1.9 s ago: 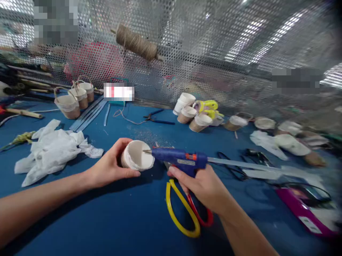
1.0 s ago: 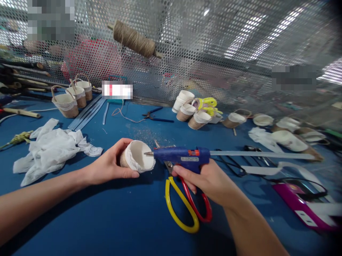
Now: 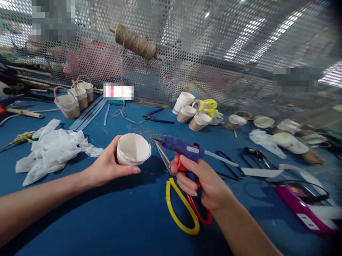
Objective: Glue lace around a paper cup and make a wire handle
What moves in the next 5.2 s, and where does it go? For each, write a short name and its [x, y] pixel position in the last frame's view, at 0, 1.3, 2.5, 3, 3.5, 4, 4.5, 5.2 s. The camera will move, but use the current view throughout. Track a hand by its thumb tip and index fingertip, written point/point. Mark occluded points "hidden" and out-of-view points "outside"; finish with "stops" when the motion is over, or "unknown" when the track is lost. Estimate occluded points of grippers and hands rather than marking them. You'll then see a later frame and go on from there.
lace-trimmed paper cup: [134, 151] [137, 157] [135, 150] [135, 151] [136, 154] [137, 156] [140, 165] [140, 164]
blue hot glue gun: [183, 150] [186, 156] [177, 151] [181, 156] [183, 159] [183, 159] [190, 156] [186, 155]
left hand: [140, 168]/[133, 142] [143, 177]/[136, 149] [140, 166]/[136, 142] [141, 165]/[136, 142] [140, 169]/[136, 145] [141, 172]/[139, 147] [141, 185]/[145, 154] [140, 189]/[147, 155]
right hand: [178, 155]/[174, 170] [172, 162]/[172, 175] [171, 155]/[168, 172] [168, 161]/[168, 171] [170, 165]/[178, 181] [172, 167]/[180, 184] [177, 165]/[177, 177] [177, 165]/[179, 179]

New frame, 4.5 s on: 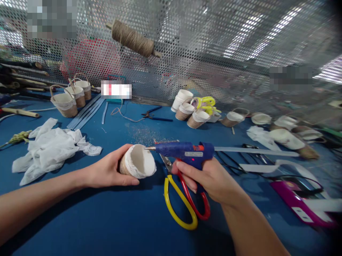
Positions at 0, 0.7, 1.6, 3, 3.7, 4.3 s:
lace-trimmed paper cup: [138, 162] [137, 162] [131, 149] stops
blue hot glue gun: [187, 153] [183, 152] [187, 155] [187, 157] [186, 158] [182, 147]
left hand: [139, 182]/[143, 151] [138, 185]/[145, 152] [137, 168]/[129, 137] [136, 165]/[130, 136] [135, 163]/[128, 134] [136, 161]/[135, 139]
right hand: [174, 161]/[174, 173] [175, 162]/[176, 176] [174, 162]/[192, 182] [173, 163]/[181, 174] [172, 165]/[172, 166] [177, 151]/[171, 167]

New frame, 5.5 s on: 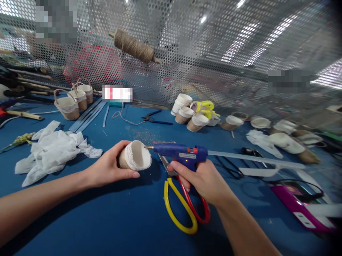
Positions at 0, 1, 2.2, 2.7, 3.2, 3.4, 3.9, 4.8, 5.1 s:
blue hot glue gun: [183, 154] [185, 161] [185, 160] [183, 160] [183, 160] [183, 162] [188, 150] [179, 155] [183, 155]
left hand: [139, 174]/[136, 148] [139, 175]/[136, 150] [140, 177]/[137, 151] [140, 177]/[138, 151] [139, 181]/[138, 152] [139, 180]/[137, 152] [139, 171]/[134, 144] [139, 166]/[130, 143] [139, 171]/[133, 146]
right hand: [170, 160]/[171, 172] [175, 164]/[174, 167] [173, 167]/[192, 185] [173, 168]/[194, 187] [174, 168]/[191, 183] [173, 169]/[189, 183] [179, 156]/[176, 172] [165, 162]/[165, 172] [170, 162]/[171, 175]

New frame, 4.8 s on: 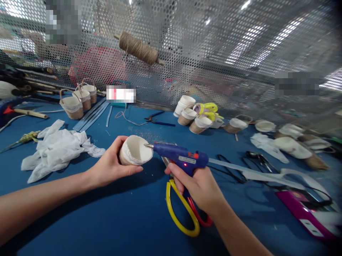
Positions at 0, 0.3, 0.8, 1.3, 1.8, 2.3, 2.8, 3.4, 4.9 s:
blue hot glue gun: [182, 157] [187, 157] [190, 151] [170, 155] [179, 154] [178, 160] [183, 157] [189, 156] [180, 152]
left hand: [142, 167]/[133, 144] [142, 171]/[136, 146] [142, 169]/[131, 144] [145, 171]/[135, 141] [144, 171]/[137, 144] [143, 168]/[135, 145] [142, 174]/[137, 147] [142, 172]/[137, 143] [144, 177]/[148, 148]
right hand: [168, 163]/[168, 173] [173, 163]/[174, 177] [180, 157]/[175, 170] [171, 158]/[167, 165] [169, 159]/[165, 172] [165, 166]/[170, 177] [172, 164]/[183, 184] [175, 163]/[175, 176] [177, 158]/[173, 165]

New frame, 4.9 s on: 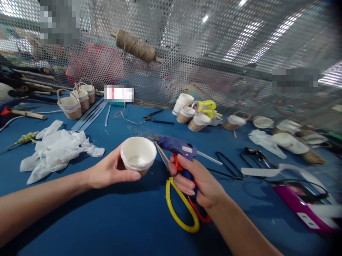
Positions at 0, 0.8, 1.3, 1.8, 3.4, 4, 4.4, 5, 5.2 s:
blue hot glue gun: [179, 149] [189, 156] [192, 155] [198, 157] [196, 162] stops
left hand: [143, 175]/[147, 147] [142, 174]/[143, 146] [141, 173]/[142, 147] [129, 167]/[145, 159] [139, 173]/[135, 143] [138, 175]/[136, 144] [138, 174]/[136, 144] [139, 177]/[137, 145] [139, 177]/[137, 145]
right hand: [176, 155]/[172, 163] [172, 163]/[173, 171] [178, 162]/[178, 174] [181, 164]/[182, 175] [182, 171]/[203, 192] [180, 170]/[201, 190] [180, 170]/[183, 176] [181, 167]/[188, 180] [180, 167]/[183, 176]

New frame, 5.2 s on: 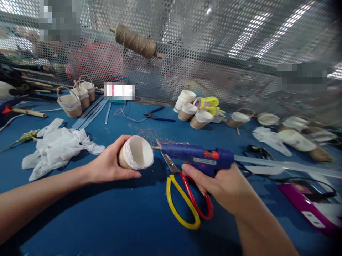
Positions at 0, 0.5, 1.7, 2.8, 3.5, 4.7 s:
lace-trimmed paper cup: [136, 154] [138, 149] [137, 148] [138, 147] [139, 150] [137, 146]
blue hot glue gun: [198, 158] [205, 153] [195, 147] [185, 159] [190, 157] [187, 153]
left hand: [139, 175]/[137, 143] [142, 170]/[141, 139] [143, 167]/[144, 138] [143, 163]/[137, 138] [142, 167]/[139, 139] [144, 164]/[138, 138]
right hand: [181, 165]/[184, 173] [187, 160]/[183, 169] [183, 154]/[177, 168] [173, 163]/[174, 166] [178, 163]/[194, 185] [172, 159]/[172, 171]

